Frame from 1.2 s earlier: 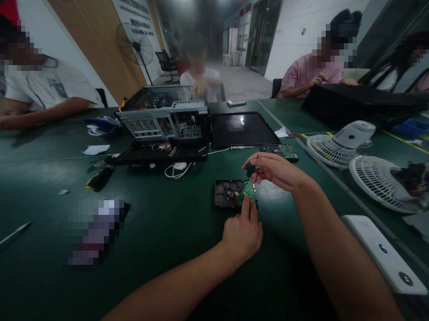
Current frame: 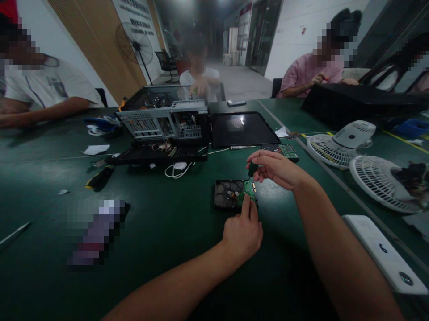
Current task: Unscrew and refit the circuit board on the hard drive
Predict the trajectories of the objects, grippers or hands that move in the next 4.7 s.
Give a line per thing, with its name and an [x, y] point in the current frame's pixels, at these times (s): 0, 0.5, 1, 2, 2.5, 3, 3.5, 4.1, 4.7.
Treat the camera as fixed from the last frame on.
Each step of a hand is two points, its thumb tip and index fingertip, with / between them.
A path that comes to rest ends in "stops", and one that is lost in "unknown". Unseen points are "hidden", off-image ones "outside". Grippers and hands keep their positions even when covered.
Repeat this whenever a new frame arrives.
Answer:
right hand: [251, 160]/[249, 162] [251, 160]/[248, 162] [252, 155]/[247, 160] [250, 164]/[248, 163] [251, 166]/[250, 164] [250, 169]/[246, 170] [252, 163]/[248, 159] [253, 163]/[247, 163] [252, 167]/[248, 166]

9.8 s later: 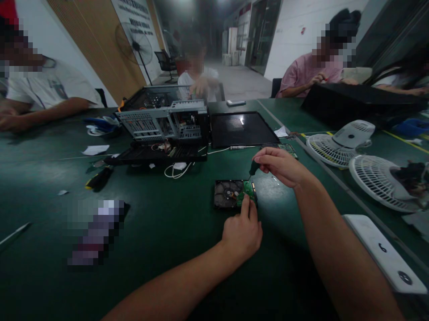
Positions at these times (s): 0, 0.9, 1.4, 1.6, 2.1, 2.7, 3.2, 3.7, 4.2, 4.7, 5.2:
dark green-handled screwdriver: [254, 168] [253, 167] [253, 169] [253, 168] [257, 163] [256, 162] [279, 148] [284, 171] [282, 186] [271, 192] [263, 199]
left hand: [258, 223]/[254, 201] [258, 223]/[253, 201] [257, 223]/[253, 201] [258, 223]/[254, 201] [258, 222]/[254, 201] [258, 223]/[253, 201] [256, 221]/[253, 200] [255, 217]/[253, 201] [253, 215]/[253, 201] [230, 197]/[220, 185] [239, 199]/[231, 185]
right hand: [254, 159]/[256, 159] [253, 157]/[252, 157] [252, 158]/[249, 159] [252, 156]/[248, 160] [249, 162]/[251, 162] [247, 164]/[250, 162] [268, 148]/[268, 146] [279, 172]/[277, 174] [279, 184]/[279, 184] [267, 192]/[266, 192] [257, 197]/[254, 197]

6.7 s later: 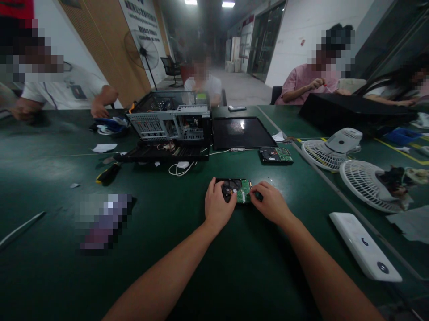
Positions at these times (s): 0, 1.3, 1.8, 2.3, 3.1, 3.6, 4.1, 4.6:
dark green-handled screwdriver: [258, 195] [257, 194] [261, 196] [273, 179] [267, 178] [265, 179] [265, 179] [261, 179]
right hand: [253, 192]/[251, 193] [251, 192]/[250, 192] [254, 192]/[249, 191] [268, 180]/[269, 169] [262, 183]/[274, 169] [260, 183]/[271, 170] [260, 182]/[272, 169] [261, 185]/[265, 169]

